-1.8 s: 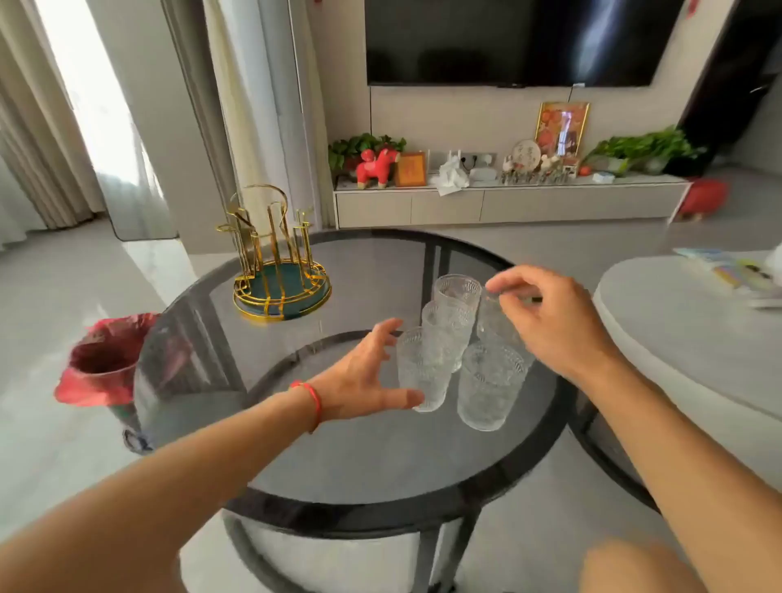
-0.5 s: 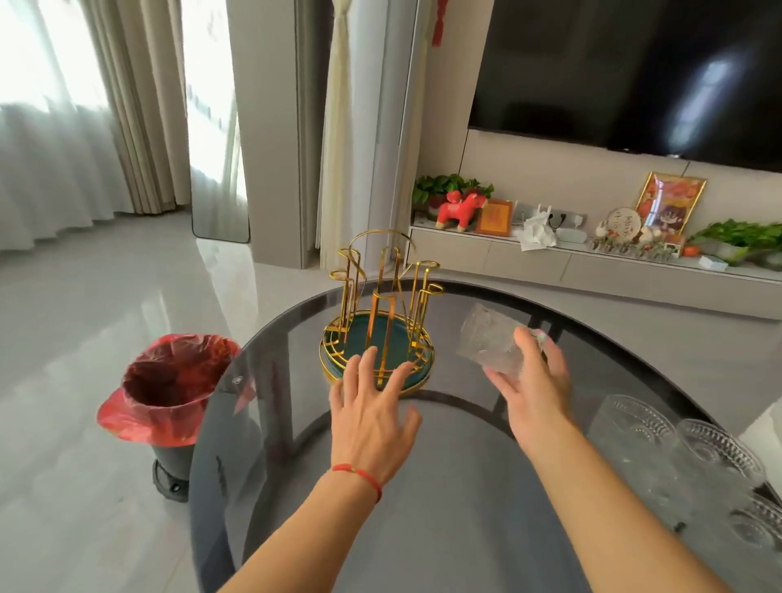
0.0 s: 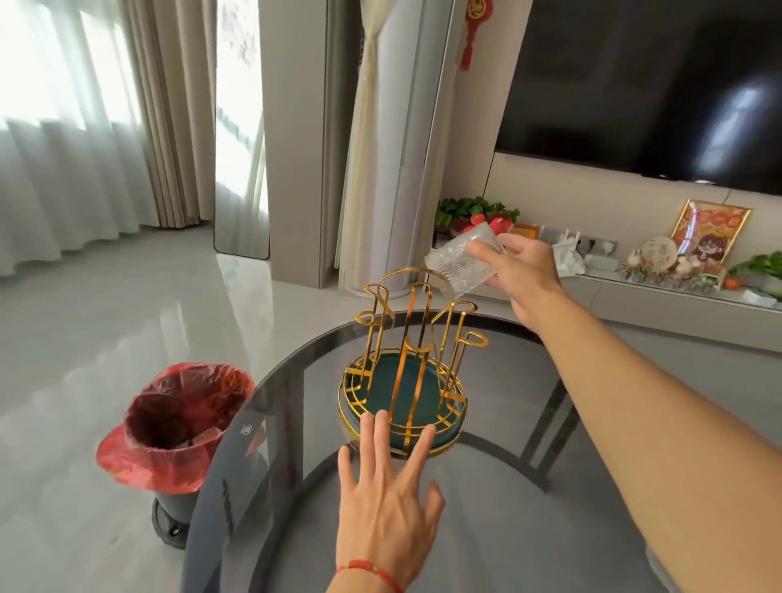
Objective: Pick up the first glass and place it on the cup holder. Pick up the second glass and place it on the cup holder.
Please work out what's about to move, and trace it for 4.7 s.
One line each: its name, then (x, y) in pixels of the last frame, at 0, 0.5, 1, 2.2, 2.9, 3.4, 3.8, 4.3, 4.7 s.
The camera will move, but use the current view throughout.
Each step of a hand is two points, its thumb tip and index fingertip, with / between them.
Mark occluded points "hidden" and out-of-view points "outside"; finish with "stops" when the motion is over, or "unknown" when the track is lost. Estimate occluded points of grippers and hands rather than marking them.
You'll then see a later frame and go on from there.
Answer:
clear ribbed glass: (466, 258) (421, 307) stops
clear ribbed glass: hidden hidden hidden outside (519, 517) (574, 374) (472, 218) (372, 268) (371, 309)
left hand: (439, 487)/(432, 425) (435, 500)/(424, 439) (432, 473)/(423, 413) outside (545, 513)/(467, 468) (456, 502)/(431, 436) (452, 495)/(416, 423) stops
right hand: (467, 246)/(478, 239) (416, 317)/(414, 276) (484, 319)/(474, 290) outside (564, 516)/(515, 503) (633, 368)/(619, 364) (489, 187)/(510, 175) (363, 238)/(376, 215) (358, 285)/(364, 262)

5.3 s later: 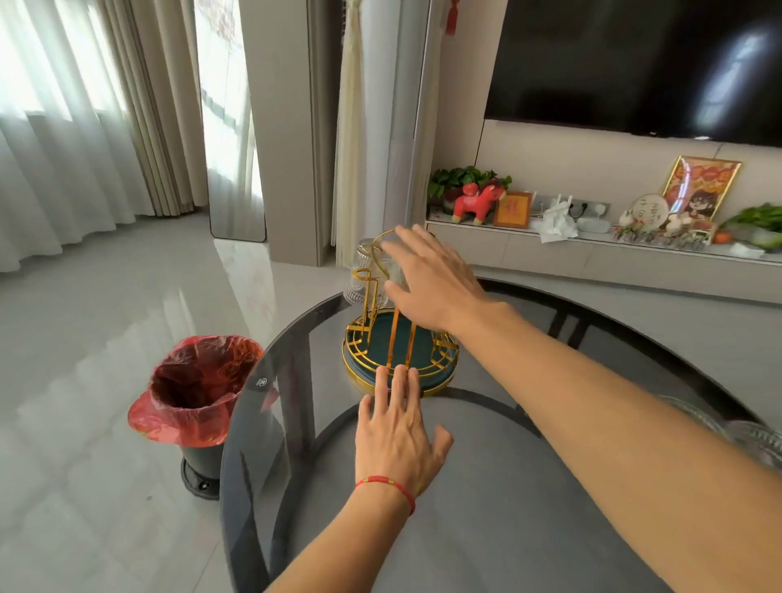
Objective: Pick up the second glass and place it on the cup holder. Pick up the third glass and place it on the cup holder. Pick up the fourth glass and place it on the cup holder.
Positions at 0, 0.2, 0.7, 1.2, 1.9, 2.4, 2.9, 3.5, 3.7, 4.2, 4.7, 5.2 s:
clear ribbed glass: (697, 516) (697, 516) (697, 516) (666, 540) (546, 438) (523, 298) (464, 258) (453, 290) stops
clear ribbed glass: outside outside outside outside outside outside outside outside outside outside outside (689, 560)
left hand: (446, 421)/(408, 365) (450, 427)/(411, 368) outside/(650, 460) (728, 575)/(633, 469) (515, 395)/(500, 408) (445, 425)/(413, 372) (444, 423)/(413, 368) (439, 423)/(411, 370) (436, 422)/(409, 368) (482, 455)/(466, 392) outside/(775, 492) outside/(688, 487)
right hand: (387, 277)/(385, 241) (447, 383)/(443, 345) outside outside (600, 440)/(560, 432) (558, 285)/(544, 291) (469, 227)/(471, 219) (431, 269)/(430, 255) (441, 275)/(438, 259) (629, 491)/(595, 464) outside outside/(757, 577)

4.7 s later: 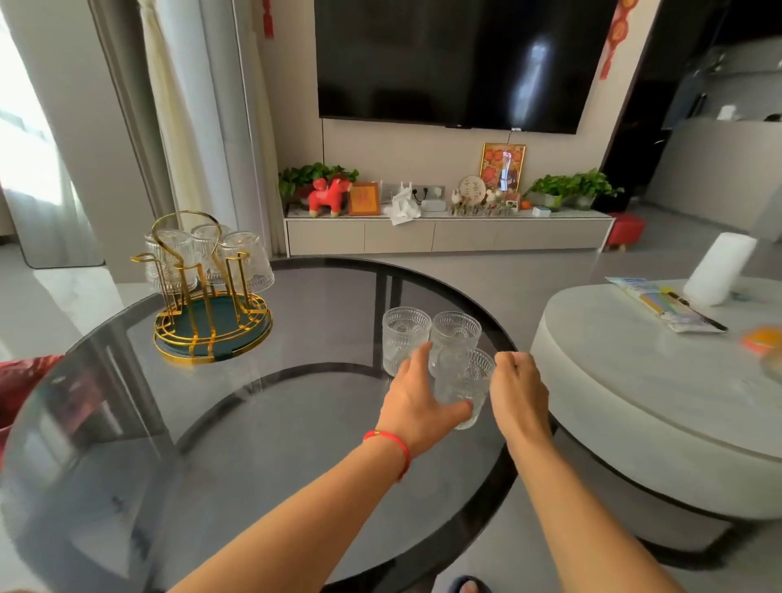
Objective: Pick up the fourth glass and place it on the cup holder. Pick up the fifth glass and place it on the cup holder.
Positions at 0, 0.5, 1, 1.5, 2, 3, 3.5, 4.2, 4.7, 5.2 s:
clear ribbed glass: (463, 384) (398, 400) (323, 361) (301, 327) (156, 211) (152, 289) stops
clear ribbed glass: (453, 339) (453, 339) (453, 339) (453, 339) (453, 339) (453, 339) (453, 339) (453, 344) (464, 321) (315, 349)
left hand: (469, 402)/(432, 340) (421, 396)/(392, 354) (309, 337)/(300, 332) (238, 372)/(215, 334) (241, 374)/(218, 334) (235, 374)/(215, 335) (256, 376)/(246, 339) (434, 371)/(431, 315) (464, 330)/(427, 275) (296, 330)/(289, 326)
right hand: (502, 361)/(492, 363) (442, 381)/(426, 393) (345, 345)/(325, 361) (319, 314)/(315, 318) (150, 187)/(193, 171) (128, 264)/(164, 250) (305, 323)/(298, 309) (435, 361)/(470, 332) (443, 342)/(472, 304) (328, 346)/(329, 339)

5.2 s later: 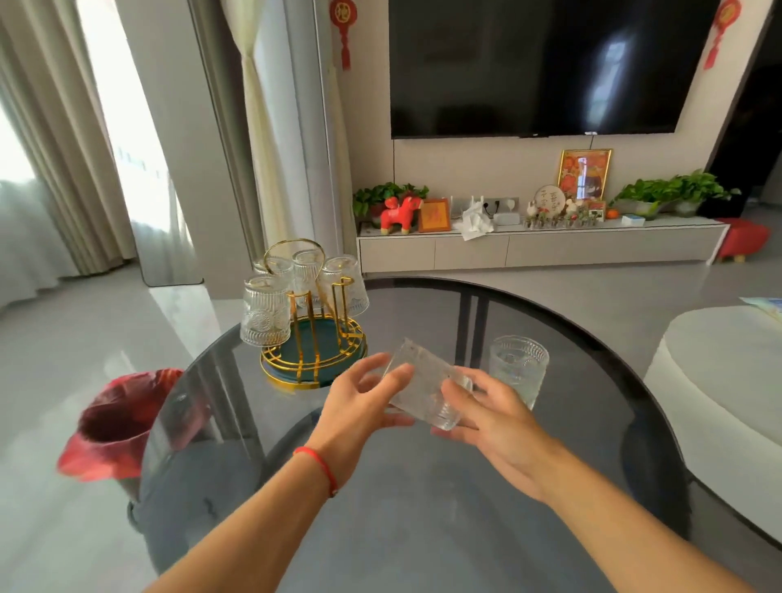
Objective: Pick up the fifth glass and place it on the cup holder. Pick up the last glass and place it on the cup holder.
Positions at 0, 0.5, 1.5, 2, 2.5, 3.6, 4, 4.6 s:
clear ribbed glass: (426, 385) (370, 272) (336, 305) (337, 307) (337, 307) (337, 307) (337, 307) hidden
clear ribbed glass: (517, 372) (517, 372) (517, 372) (517, 372) (515, 376) (338, 322) (300, 289) (298, 321)
left hand: (413, 367)/(395, 358) (355, 405)/(327, 363) (354, 405)/(326, 370) (404, 422)/(393, 377) (424, 425)/(416, 385) (329, 392)/(317, 363) (339, 405)/(309, 357) (336, 405)/(307, 357)
right hand: (444, 384)/(438, 374) (367, 258)/(395, 231) (325, 301)/(338, 266) (513, 385)/(531, 341) (492, 395)/(527, 371) (333, 319)/(364, 283) (285, 284)/(314, 237) (276, 298)/(291, 283)

